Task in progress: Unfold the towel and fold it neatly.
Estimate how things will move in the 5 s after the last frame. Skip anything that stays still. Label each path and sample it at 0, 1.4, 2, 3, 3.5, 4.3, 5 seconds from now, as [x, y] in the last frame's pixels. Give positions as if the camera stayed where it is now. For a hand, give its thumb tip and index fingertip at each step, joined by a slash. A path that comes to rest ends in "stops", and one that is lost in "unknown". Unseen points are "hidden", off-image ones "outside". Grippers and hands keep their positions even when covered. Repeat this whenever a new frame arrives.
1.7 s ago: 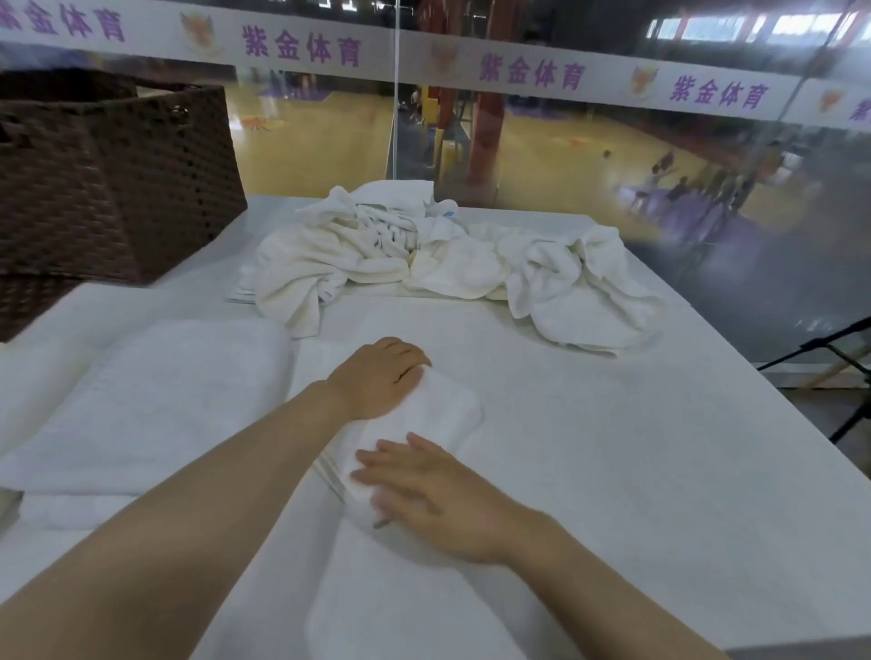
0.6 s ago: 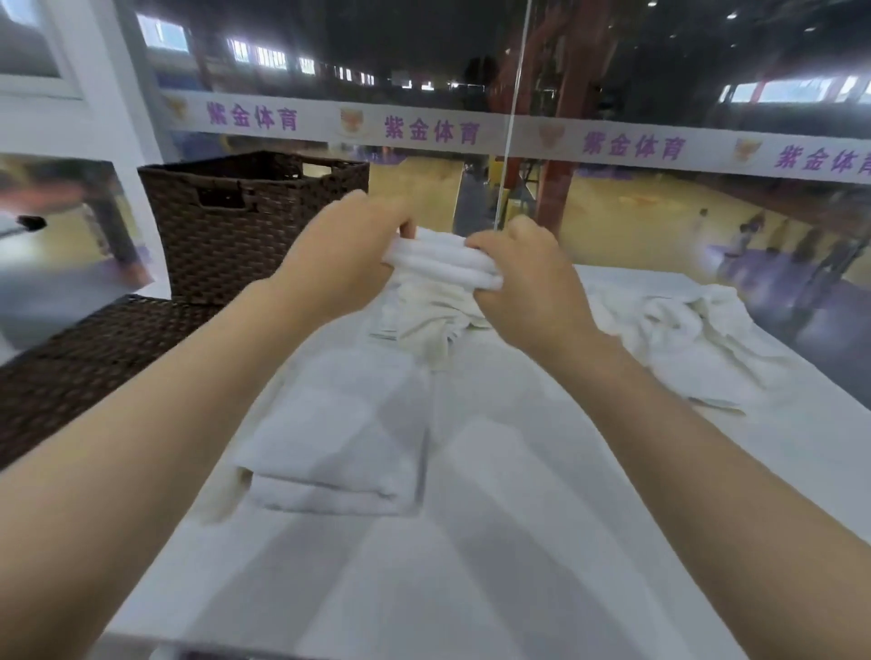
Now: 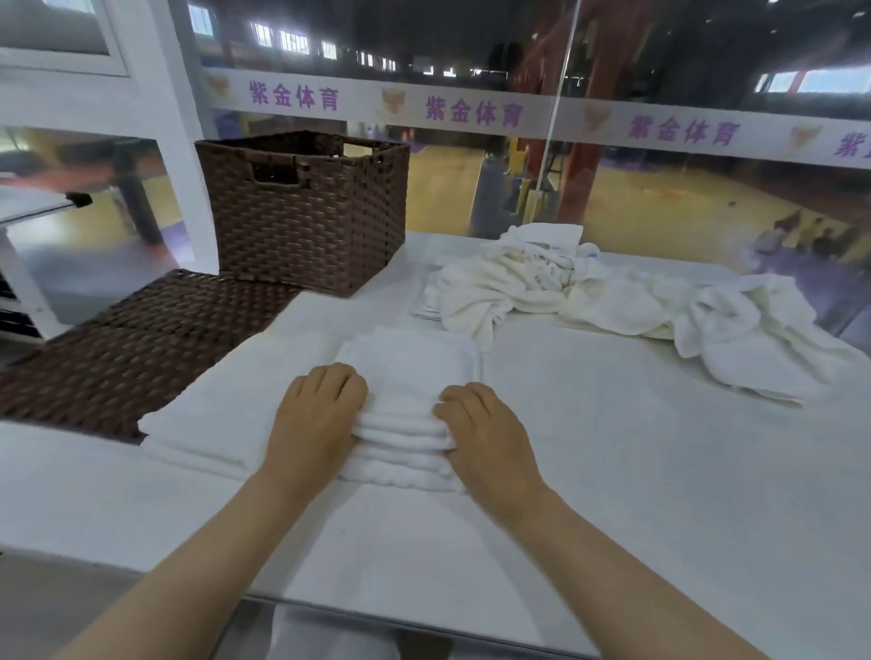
white folded towel: [404, 386] [264, 393] [301, 374] stops
cream towel: [490, 290] [490, 290] [490, 290] [550, 321] [594, 348] [570, 345] [601, 379]
left hand: [323, 422]/[347, 403] [258, 343]/[304, 323] [496, 386]/[488, 365] [479, 382]/[486, 358] [605, 457]/[594, 428] [550, 429]/[564, 435] [557, 426]/[559, 440]
right hand: [461, 435]/[441, 410] [355, 388]/[328, 348] [517, 367]/[511, 342] [593, 401]/[600, 427] [610, 461]/[609, 484] [568, 368]/[561, 361] [703, 376]/[699, 336]

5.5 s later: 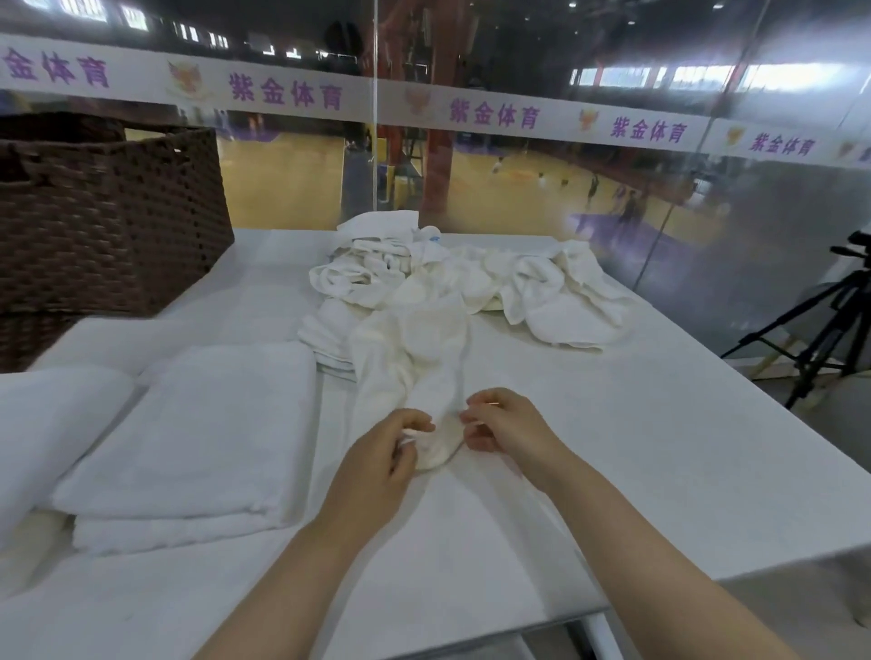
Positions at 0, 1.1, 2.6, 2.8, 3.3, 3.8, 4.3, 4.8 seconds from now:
cream towel: [412, 367] [490, 404] [469, 404] [466, 400] [452, 417] [481, 408] [465, 339] [468, 310]
left hand: [408, 444]/[431, 424] [376, 438]/[397, 430] [387, 424]/[387, 418] [391, 419]/[385, 423] [389, 423]/[386, 418] [414, 359]/[413, 360] [366, 198]/[373, 204] [387, 121]/[392, 130]
right hand: [468, 412]/[466, 414] [612, 371]/[621, 340] [419, 437]/[390, 422] [399, 417]/[385, 422] [496, 434]/[475, 430] [564, 409]/[606, 411] [639, 347]/[602, 327] [700, 211]/[688, 189]

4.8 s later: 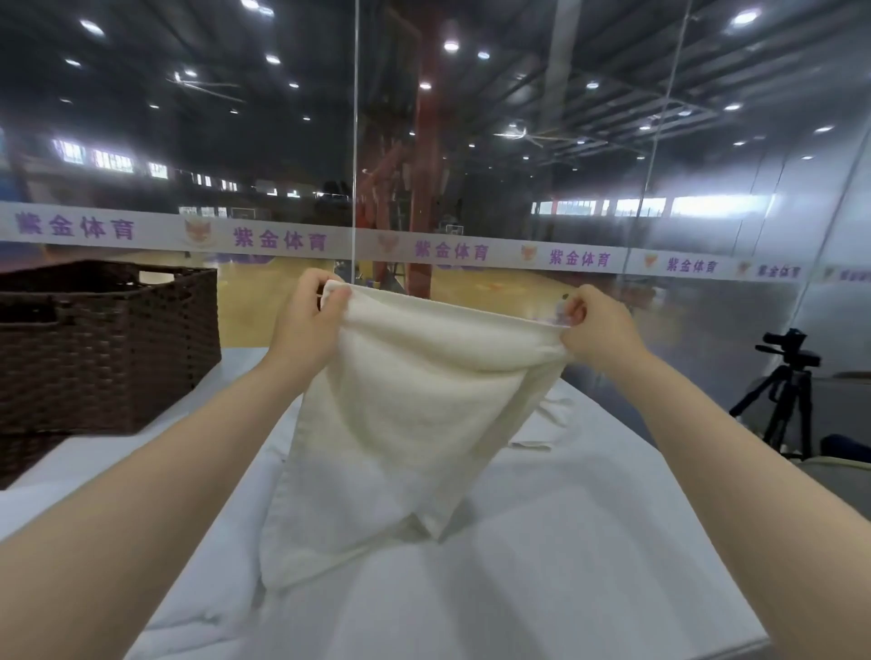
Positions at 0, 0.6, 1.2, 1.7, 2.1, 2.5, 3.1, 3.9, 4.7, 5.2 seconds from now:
cream towel: [408, 415] [425, 377] [460, 378] [463, 403] [438, 390] [456, 375] [466, 612] [472, 567] [472, 565] [474, 559]
left hand: [341, 284]/[345, 288] [355, 211]/[358, 215] [340, 209]/[343, 215] [348, 238]/[351, 239] [347, 252]/[339, 251] [354, 294]/[336, 294] [345, 525]/[333, 527] [392, 499]/[394, 487] [391, 475]/[398, 480] [387, 475]/[392, 478]
right hand: [577, 333]/[564, 319] [586, 323]/[607, 333] [610, 250]/[609, 250] [611, 259]/[597, 265] [568, 280]/[563, 287] [592, 333]/[596, 335] [601, 563]/[594, 575] [558, 519]/[562, 506] [573, 512]/[574, 515] [572, 501]/[571, 507]

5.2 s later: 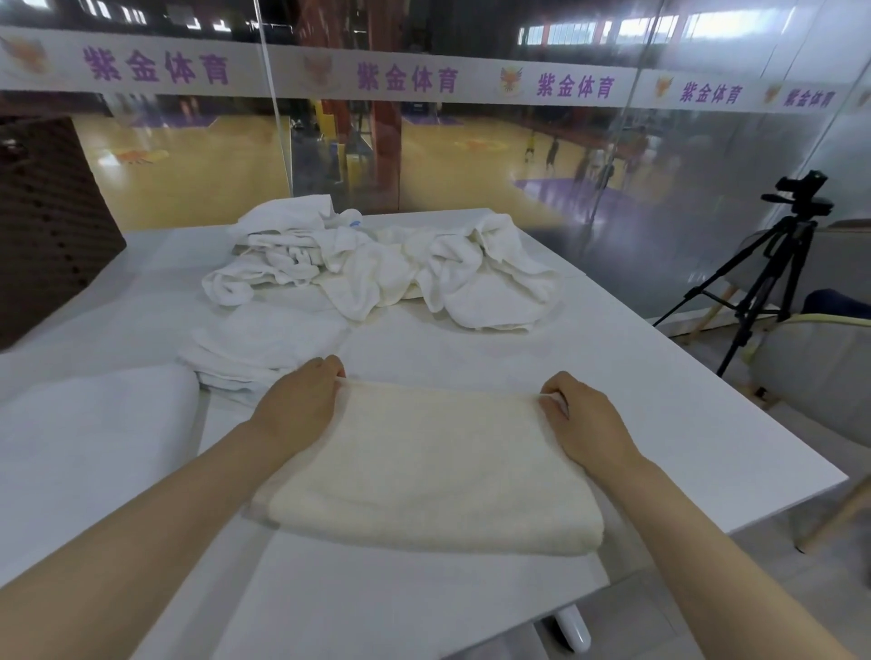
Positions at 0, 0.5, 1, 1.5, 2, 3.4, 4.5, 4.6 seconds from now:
cream towel: [435, 465] [427, 471] [441, 476] [450, 474] [424, 472] [321, 462] [350, 450] [353, 449]
left hand: [329, 380]/[336, 383] [405, 467]/[415, 421] [363, 460]/[368, 406] [386, 415]/[372, 381] [597, 576]/[597, 539] [251, 487]/[245, 489] [320, 467]/[305, 416] [334, 469]/[305, 418]
right hand: [550, 396]/[549, 401] [443, 484]/[444, 436] [532, 449]/[526, 419] [548, 424]/[543, 399] [548, 410]/[570, 428] [305, 373]/[300, 374] [380, 455]/[389, 404] [385, 454]/[399, 401]

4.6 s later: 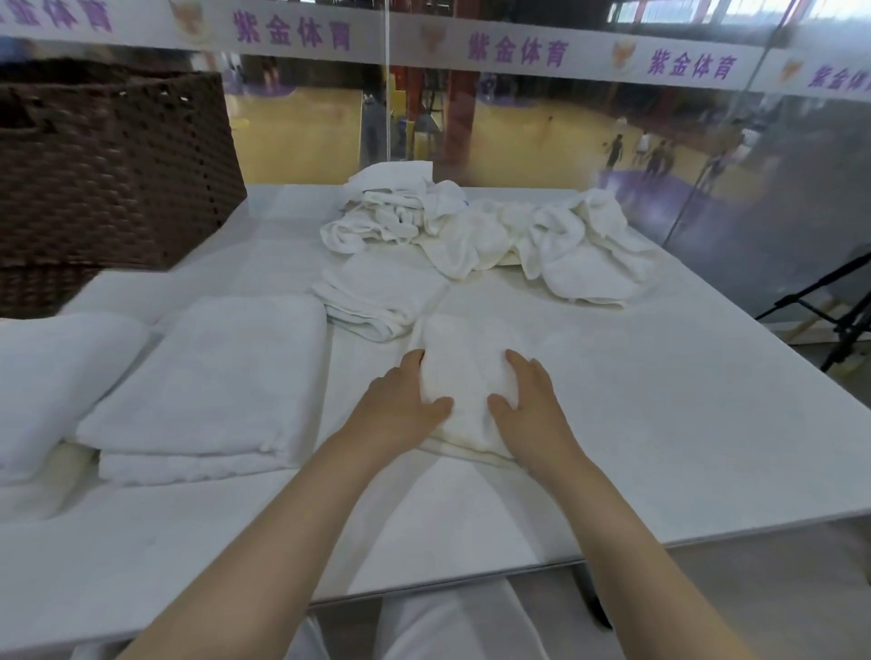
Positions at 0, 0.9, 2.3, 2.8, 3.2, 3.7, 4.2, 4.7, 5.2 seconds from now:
cream towel: [465, 384] [474, 387] [194, 291] outside outside outside [82, 315] stops
small white folded towel: [381, 291] [381, 291] [381, 291] [381, 291] [381, 291] [381, 291] [381, 291] [376, 288] [455, 351]
left hand: [453, 396]/[424, 352] [453, 398]/[437, 352] [212, 332]/[222, 284] outside outside outside [253, 320]/[254, 285] [349, 375]/[352, 337] [369, 353]/[358, 345]
right hand: [494, 393]/[507, 349] [505, 370]/[506, 342] [268, 308]/[283, 236] outside outside outside [333, 344]/[338, 310] [384, 336]/[395, 316] [474, 413]/[481, 386]

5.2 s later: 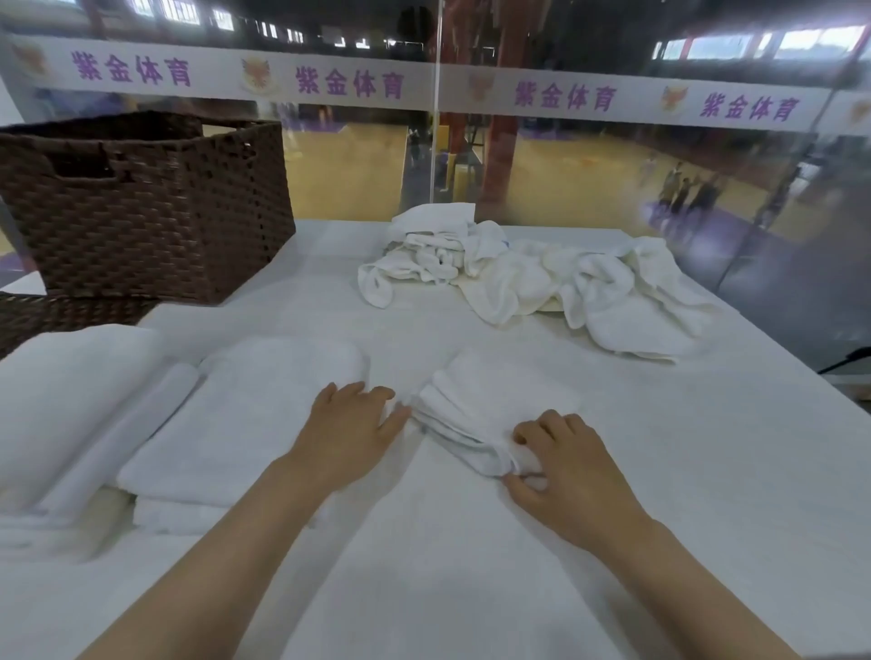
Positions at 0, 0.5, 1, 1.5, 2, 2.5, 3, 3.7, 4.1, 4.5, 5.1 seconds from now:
small white folded towel: [493, 408] [521, 431] [519, 418] [524, 433] [521, 426] [516, 375] [309, 233] [238, 407] [277, 400] [273, 409] [273, 409]
left hand: [404, 406]/[393, 394] [477, 405]/[452, 358] [527, 475]/[534, 435] [477, 459]/[524, 433] [484, 477]/[565, 460] [459, 402]/[454, 390] [236, 251]/[250, 233] [147, 383]/[154, 411] [273, 397]/[275, 360] [318, 367]/[317, 331] [533, 437]/[527, 405]
right hand: [511, 479]/[519, 448] [623, 452]/[580, 420] [595, 438]/[574, 421] [593, 464]/[573, 436] [606, 456]/[577, 431] [579, 362]/[551, 370] [382, 217]/[364, 222] [263, 428]/[258, 404] [284, 425]/[282, 388] [466, 429]/[469, 387] [664, 416]/[656, 368]

